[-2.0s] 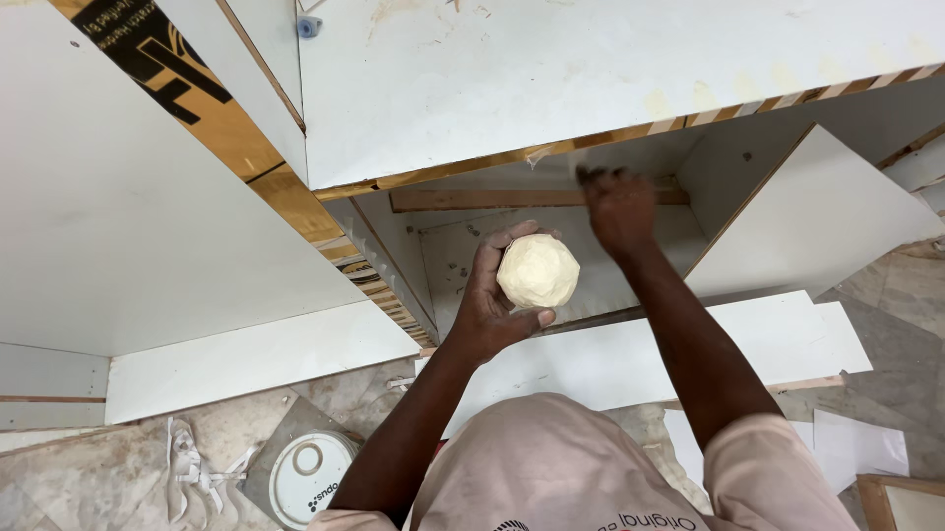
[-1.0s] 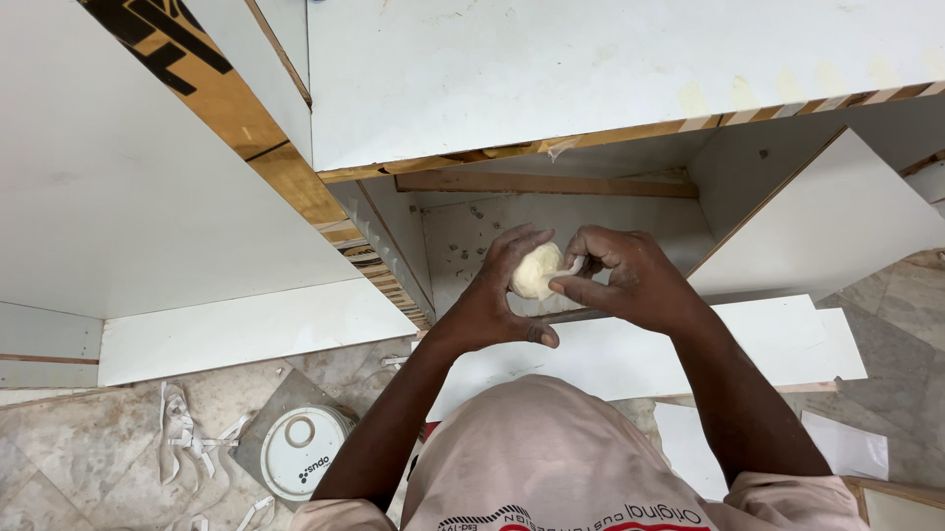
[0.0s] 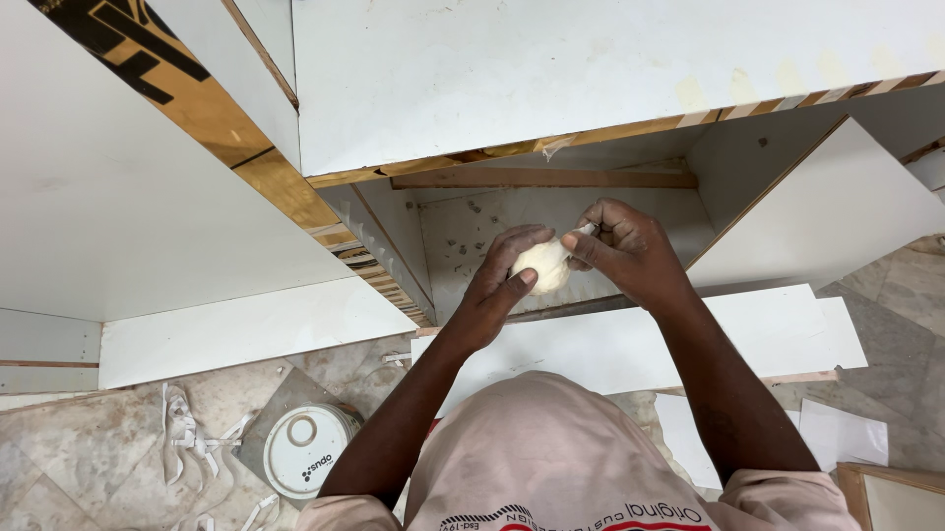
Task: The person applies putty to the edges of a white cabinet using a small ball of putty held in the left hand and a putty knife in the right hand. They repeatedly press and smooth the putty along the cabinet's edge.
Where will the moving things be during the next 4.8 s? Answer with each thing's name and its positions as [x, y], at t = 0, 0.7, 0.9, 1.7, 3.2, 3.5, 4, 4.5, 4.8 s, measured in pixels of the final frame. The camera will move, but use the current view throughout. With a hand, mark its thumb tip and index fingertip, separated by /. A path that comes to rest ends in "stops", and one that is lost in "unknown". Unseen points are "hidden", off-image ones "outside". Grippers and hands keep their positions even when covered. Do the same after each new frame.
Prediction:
cream ball of masking tape: [542, 267] [546, 262] [560, 261] [667, 262] [660, 237] [659, 247] [656, 251] [651, 259] [644, 264]
left hand: [530, 273]/[546, 236] [536, 276]/[547, 229] [560, 258]/[567, 231] [678, 241]/[674, 212] [667, 217]/[653, 185] [670, 225]/[660, 201] [663, 228]/[657, 209] [660, 234]/[653, 220] [652, 239]/[646, 224]
right hand: [568, 239]/[580, 240] [577, 238]/[573, 207] [595, 234]/[563, 223] [683, 236]/[658, 227] [733, 85]/[722, 77] [700, 97]/[707, 88] [695, 73]/[699, 74] [700, 88]/[691, 83] [675, 91]/[681, 83]

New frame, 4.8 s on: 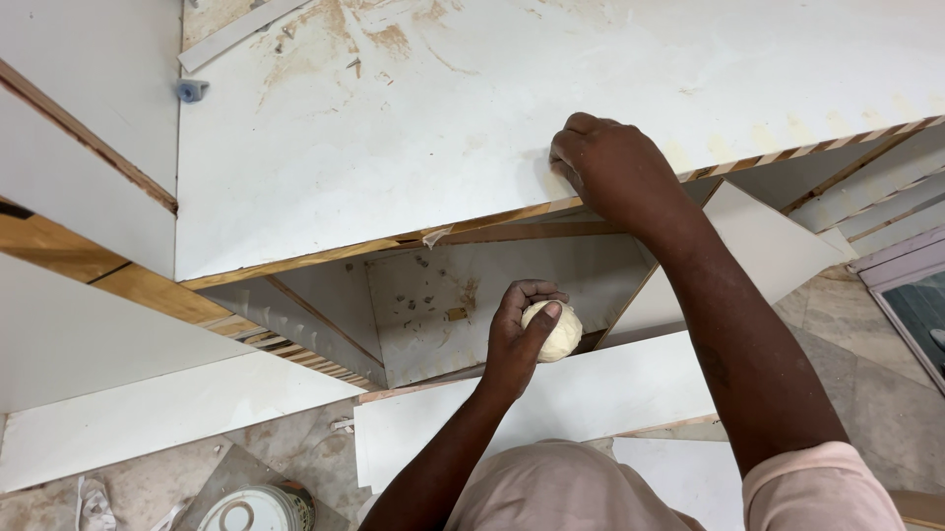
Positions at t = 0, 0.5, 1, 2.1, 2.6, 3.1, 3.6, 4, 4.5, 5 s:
cream ball of masking tape: [551, 330] [547, 333] [548, 324] [509, 291] [536, 296] [542, 308] [546, 303] [549, 296] [570, 295] [583, 298]
masking tape strip: [558, 186] [573, 188] [587, 192] [567, 311] [577, 284] [571, 285] [580, 293] [590, 299] hidden hidden
left hand: [554, 308]/[553, 289] [549, 311]/[548, 292] [561, 305]/[529, 243] [478, 275]/[493, 253] [529, 295]/[522, 262] [560, 318]/[520, 273] [562, 315]/[533, 268] [571, 315]/[534, 271] [589, 319]/[553, 266] [572, 313]/[566, 258]
right hand: [560, 167]/[565, 160] [568, 170]/[573, 134] [583, 190]/[586, 188] [563, 314]/[564, 318] [616, 289]/[606, 291] [610, 295]/[597, 293] [612, 302]/[599, 304] [615, 302]/[601, 307] [613, 304]/[600, 316] [622, 310]/[591, 279]

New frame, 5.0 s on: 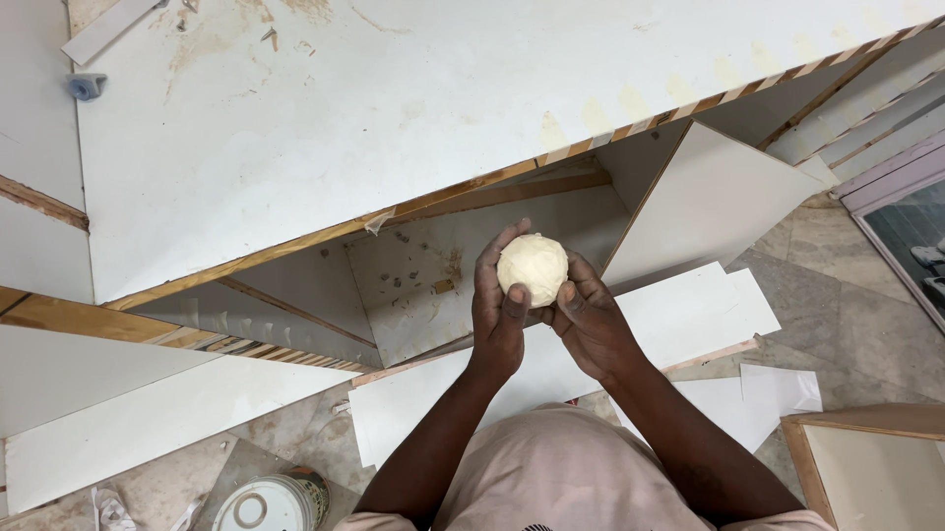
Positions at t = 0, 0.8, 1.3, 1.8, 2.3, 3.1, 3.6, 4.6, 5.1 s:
cream ball of masking tape: [532, 270] [568, 262] [576, 241] [577, 244] [576, 244] [586, 231] [567, 244] [567, 242] [544, 209]
masking tape strip: [552, 139] [552, 139] [552, 139] [552, 139] [552, 139] [580, 120] [567, 155] [564, 149] [551, 150]
left hand: [517, 288]/[511, 231] [529, 216]/[571, 227] [539, 216]/[559, 208] [555, 215]/[561, 212] [552, 214]/[559, 213] [601, 199]/[508, 148] [558, 199]/[523, 162] [552, 207]/[532, 168] [526, 162]/[526, 163]
right hand: [571, 279]/[542, 249] [558, 313]/[587, 238] [613, 158]/[608, 162] [589, 80]/[576, 81] [571, 87]/[566, 81] [586, 113]/[592, 112] [593, 181]/[582, 178] [569, 178]/[560, 168] [555, 165]/[549, 150]

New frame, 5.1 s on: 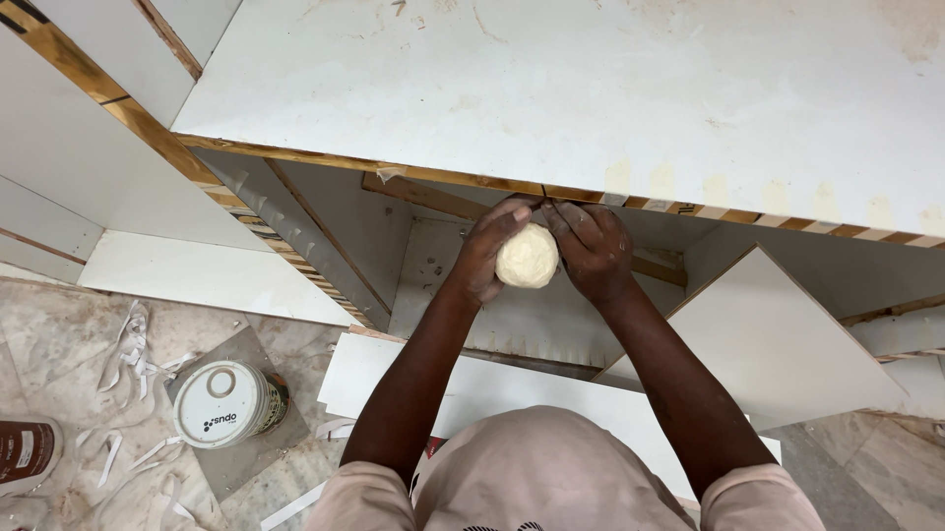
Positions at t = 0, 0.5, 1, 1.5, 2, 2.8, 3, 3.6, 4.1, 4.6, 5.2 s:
cream ball of masking tape: [526, 257] [514, 275] [541, 276] [543, 266] [542, 265] [538, 254] [558, 272] [558, 305] [566, 319] [554, 313] [545, 308]
masking tape strip: [551, 208] [559, 270] [574, 272] [582, 268] [580, 270] [569, 263] hidden hidden hidden hidden hidden
left hand: [523, 207]/[534, 212] [493, 239]/[516, 244] [523, 262]/[540, 245] [579, 294]/[539, 239] [533, 258]/[536, 240] [530, 251]/[534, 230] [550, 270]/[553, 249] [533, 267]/[554, 265] [529, 271]/[544, 251] [515, 269]/[559, 270] [512, 263]/[550, 278]
right hand: [553, 224]/[549, 208] [561, 287]/[568, 277] [566, 285]/[578, 268] [582, 284]/[585, 263] [588, 280]/[585, 269] [605, 283]/[593, 275] [585, 288]/[584, 252] [583, 333]/[581, 258] [556, 344]/[572, 288] [623, 236]/[600, 220] [629, 170]/[617, 168]

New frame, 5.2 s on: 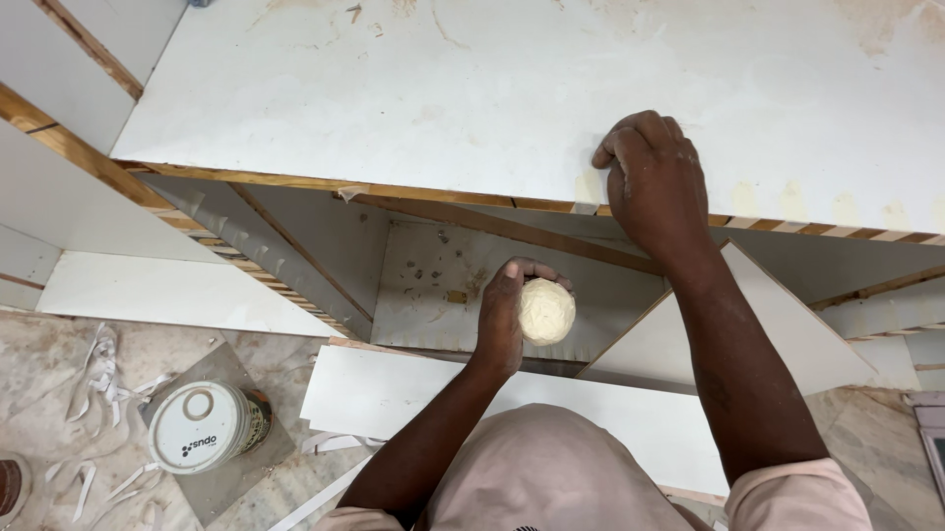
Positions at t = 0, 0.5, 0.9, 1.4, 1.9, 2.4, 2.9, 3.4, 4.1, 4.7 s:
cream ball of masking tape: [545, 311] [562, 319] [563, 319] [551, 317] [556, 301] [564, 302] [557, 302] [556, 305] [522, 289] [546, 283]
masking tape strip: [588, 192] [588, 192] [588, 192] [590, 189] [595, 191] [603, 197] [605, 207] [598, 230] [581, 284] [577, 273]
left hand: [509, 268]/[547, 279] [534, 271]/[568, 287] [534, 272]/[567, 287] [518, 273]/[553, 285] [554, 268]/[544, 219] [591, 285]/[543, 207] [570, 283]/[544, 205] [574, 287]/[547, 207] [490, 252]/[523, 254] [512, 280]/[536, 246]
right hand: [621, 165]/[609, 164] [624, 170]/[614, 177] [640, 173]/[616, 172] [602, 165]/[617, 157] [593, 193]/[600, 164] [607, 190]/[611, 190] [601, 220]/[607, 214] [597, 259]/[599, 253] [600, 280]/[602, 278] [621, 293]/[607, 283]

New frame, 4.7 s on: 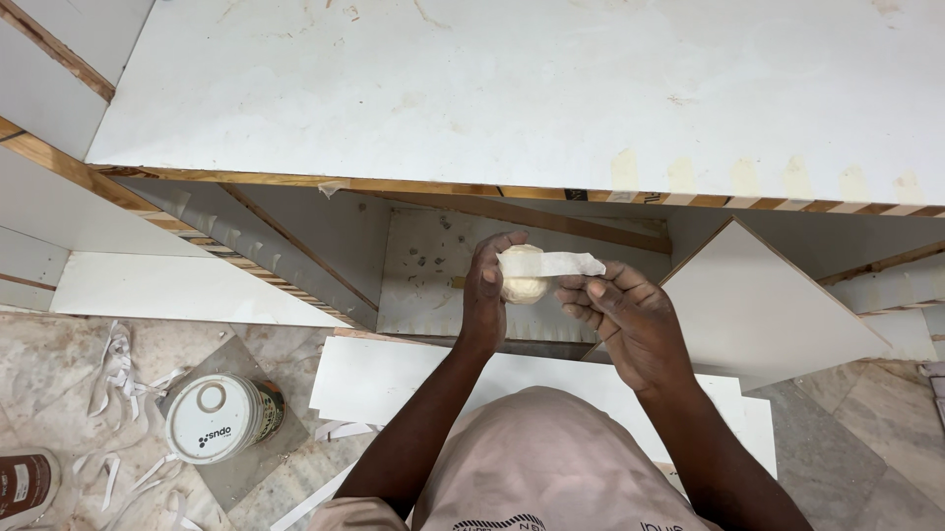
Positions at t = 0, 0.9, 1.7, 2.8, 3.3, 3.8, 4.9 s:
cream ball of masking tape: [524, 274] [532, 281] [523, 287] [518, 312] [569, 346] [586, 341] [565, 306]
masking tape strip: [551, 264] [560, 284] hidden hidden hidden hidden hidden
left hand: [485, 273]/[515, 236] [518, 267]/[527, 248] [510, 279]/[513, 267] [516, 312]/[524, 300] [552, 328]/[557, 307] [564, 316]/[579, 304] [545, 279]/[569, 260]
right hand: [598, 283]/[585, 272] [587, 286]/[575, 294] [563, 292]/[548, 295] [596, 287]/[552, 274] [614, 292]/[570, 297] [644, 276]/[592, 294] [583, 296]/[575, 249]

